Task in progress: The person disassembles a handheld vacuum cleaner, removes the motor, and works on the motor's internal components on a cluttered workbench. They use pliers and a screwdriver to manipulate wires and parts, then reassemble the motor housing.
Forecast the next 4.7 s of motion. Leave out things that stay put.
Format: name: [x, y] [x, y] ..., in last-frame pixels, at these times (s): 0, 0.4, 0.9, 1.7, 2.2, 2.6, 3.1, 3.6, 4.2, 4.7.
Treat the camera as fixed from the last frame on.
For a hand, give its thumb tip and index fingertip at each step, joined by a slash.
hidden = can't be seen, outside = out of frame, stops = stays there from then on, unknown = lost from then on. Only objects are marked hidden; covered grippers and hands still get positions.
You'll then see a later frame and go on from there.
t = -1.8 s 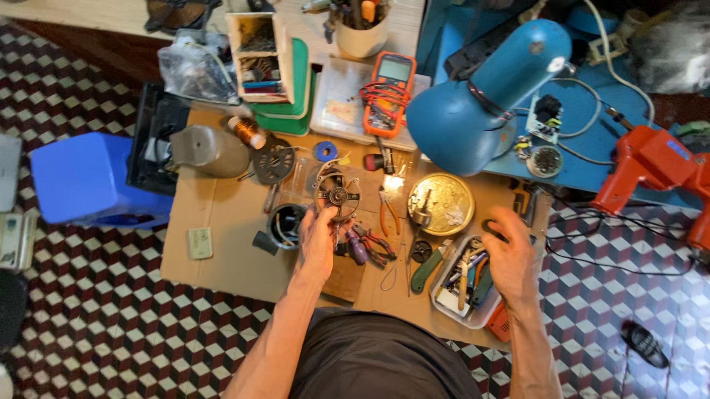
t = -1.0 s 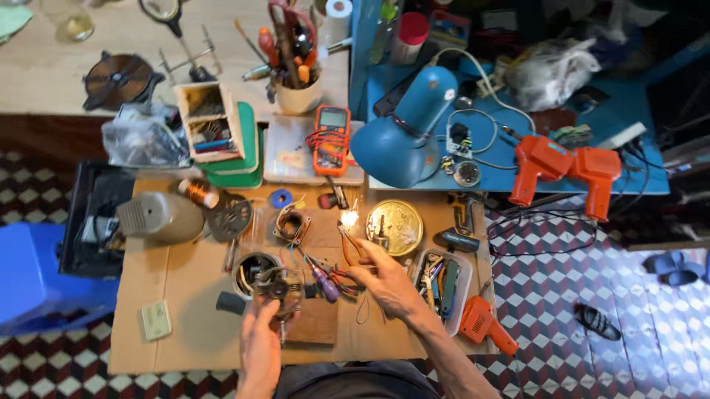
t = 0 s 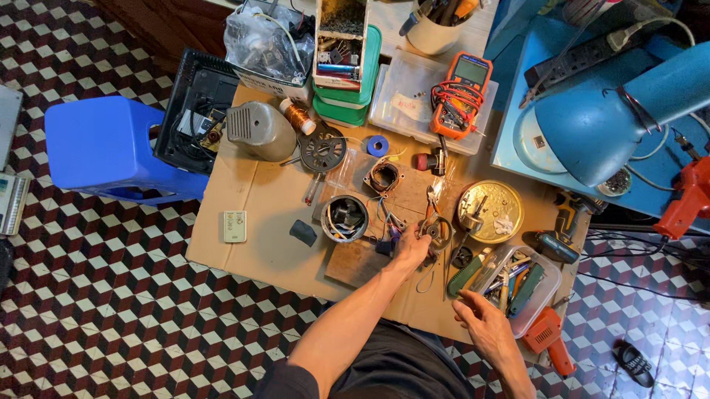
motor stator with copper windings and wires: [384, 177] [384, 177] [384, 177] [384, 177] [384, 177] [384, 177] [384, 177] [384, 177] [388, 168] [450, 166]
thin metal rod: outside outside outside outside outside outside outside [450, 186] [470, 272] [506, 228]
left hand: [429, 236]/[420, 225] [401, 185]/[371, 156] [398, 190]/[374, 144] [424, 107]/[423, 109] [442, 103]/[430, 80] [398, 132]/[387, 113] [367, 136]/[357, 125] [397, 198]/[378, 147] [397, 187]/[375, 141] [451, 181]/[430, 144]
right hand: [458, 303]/[461, 294] [465, 311]/[468, 303] [457, 332]/[461, 325] [455, 260]/[467, 228] [493, 79]/[480, 77] outside outside [460, 198]/[458, 190] [508, 259]/[503, 249] [568, 242]/[554, 231]

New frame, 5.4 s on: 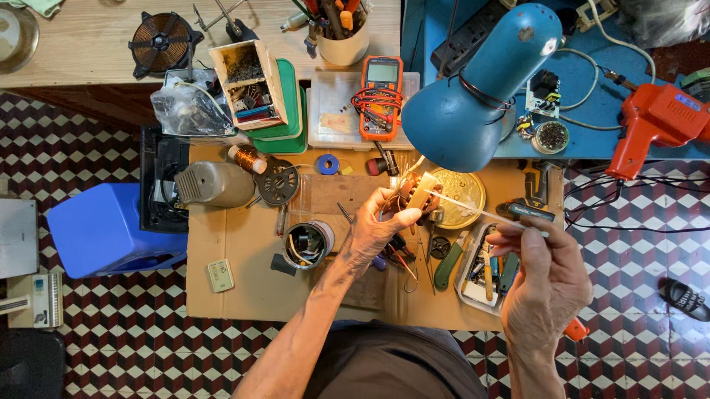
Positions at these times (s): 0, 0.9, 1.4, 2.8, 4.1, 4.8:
motor stator with copper windings and wires: [419, 195] [422, 198] [418, 199] [404, 195] [413, 201] [421, 215]
thin metal rod: [477, 211] [455, 218] [445, 217] [424, 215] [415, 245] [423, 260]
left hand: [414, 213]/[408, 197] [420, 218]/[414, 202] [421, 222]/[411, 202] [416, 220]/[403, 200] [409, 229]/[410, 204] [409, 251]/[405, 202]
right hand: [535, 233]/[527, 218] [493, 237]/[491, 223] [476, 234]/[476, 222] [440, 227]/[435, 219] [441, 201]/[424, 197] [438, 224]/[430, 211]

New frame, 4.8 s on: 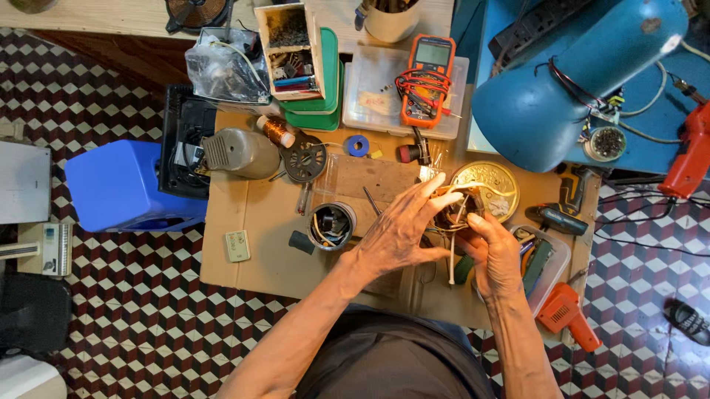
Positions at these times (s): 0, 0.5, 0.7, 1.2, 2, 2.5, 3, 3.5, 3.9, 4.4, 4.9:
motor stator with copper windings and wires: [456, 208] [524, 230] [544, 254] [547, 273] [477, 275] [484, 320] [484, 296] [390, 185] [406, 181] stops
thin metal rod: [453, 255] [501, 275] [513, 296] [520, 315] [484, 342] [462, 359] [463, 334] [393, 224] [404, 222] stops
round metal can of parts: [331, 225] [331, 225] [331, 225] [342, 226] [373, 193] [373, 193] hidden hidden hidden hidden hidden
brown wooden block: [377, 279] [377, 279] [377, 279] [377, 279] [377, 279] [353, 277] [380, 176] [379, 184] [380, 177] [396, 181] [411, 173]
left hand: [447, 246]/[453, 195] [334, 205]/[332, 195] [414, 218]/[411, 223] [330, 240]/[314, 227] [344, 203]/[350, 198] [346, 300]/[371, 251] [370, 208]/[379, 140] [333, 158]/[335, 152] [348, 173]/[358, 171] [368, 168]/[379, 174] [364, 176]/[361, 167]
right hand: [477, 221]/[469, 206] [542, 249]/[533, 236] [556, 273]/[550, 257] [563, 292]/[553, 268] [482, 299]/[485, 272] [490, 349]/[499, 319] [493, 316]/[490, 291] [402, 192]/[400, 190] [443, 179]/[451, 175] [436, 184]/[449, 175] [469, 207]/[477, 199]

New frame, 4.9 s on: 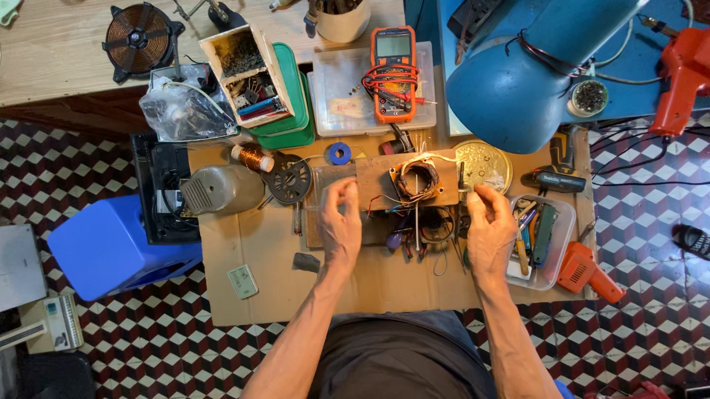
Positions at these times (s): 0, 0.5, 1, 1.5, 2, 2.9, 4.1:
left hand: [360, 191]/[354, 182] [409, 202]/[403, 198] [409, 203]/[405, 195] [409, 204]/[404, 196] [406, 201]/[401, 198] [407, 206]/[400, 201] [391, 207]/[387, 210]
right hand: [471, 198]/[475, 188] [435, 194]/[434, 192] [425, 198]/[431, 195] [425, 200]/[430, 196] [424, 200]/[429, 196] [423, 202]/[430, 196] [419, 204]/[418, 198]

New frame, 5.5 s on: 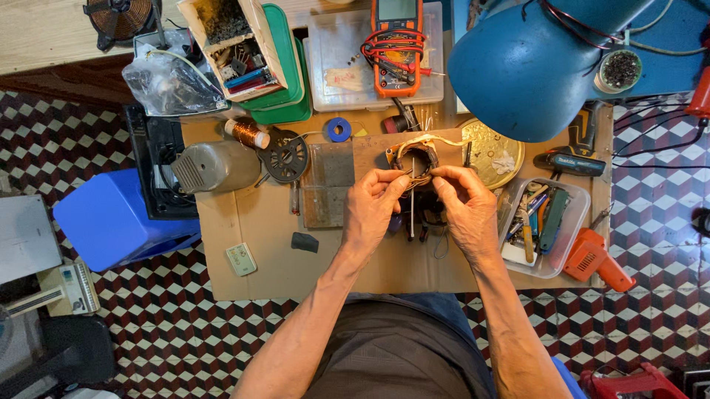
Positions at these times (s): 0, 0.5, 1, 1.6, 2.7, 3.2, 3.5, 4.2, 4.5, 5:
left hand: [405, 179]/[403, 176] [406, 179]/[405, 174] [406, 178]/[404, 174] [410, 183]/[406, 176] [395, 191]/[396, 185] [394, 188]/[396, 186] [396, 188]/[395, 186] [400, 188]/[400, 182] [404, 189]/[404, 184] [408, 190]/[407, 182]
right hand: [436, 182]/[435, 172] [432, 183]/[431, 175] [432, 181]/[430, 172] [447, 184]/[446, 173] [423, 182]/[423, 180] stops

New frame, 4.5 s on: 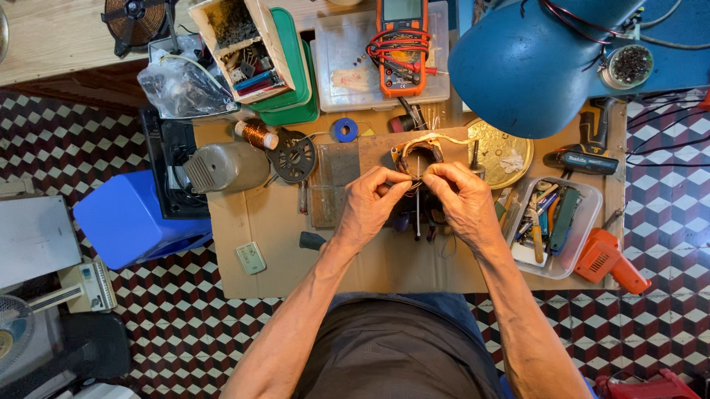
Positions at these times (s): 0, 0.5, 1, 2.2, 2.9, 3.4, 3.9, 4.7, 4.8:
left hand: [406, 187]/[406, 182] [411, 188]/[410, 180] [412, 186]/[413, 178] [416, 190]/[419, 174] [404, 205]/[384, 174] [383, 197]/[380, 178] [380, 183]/[389, 183] stops
right hand: [427, 180]/[427, 178] [430, 179]/[428, 175] [434, 178]/[431, 171] [457, 185]/[456, 173] [457, 188]/[453, 178] [461, 209]/[456, 200] [427, 211]/[423, 205] [418, 212]/[417, 209] [419, 212]/[418, 208]

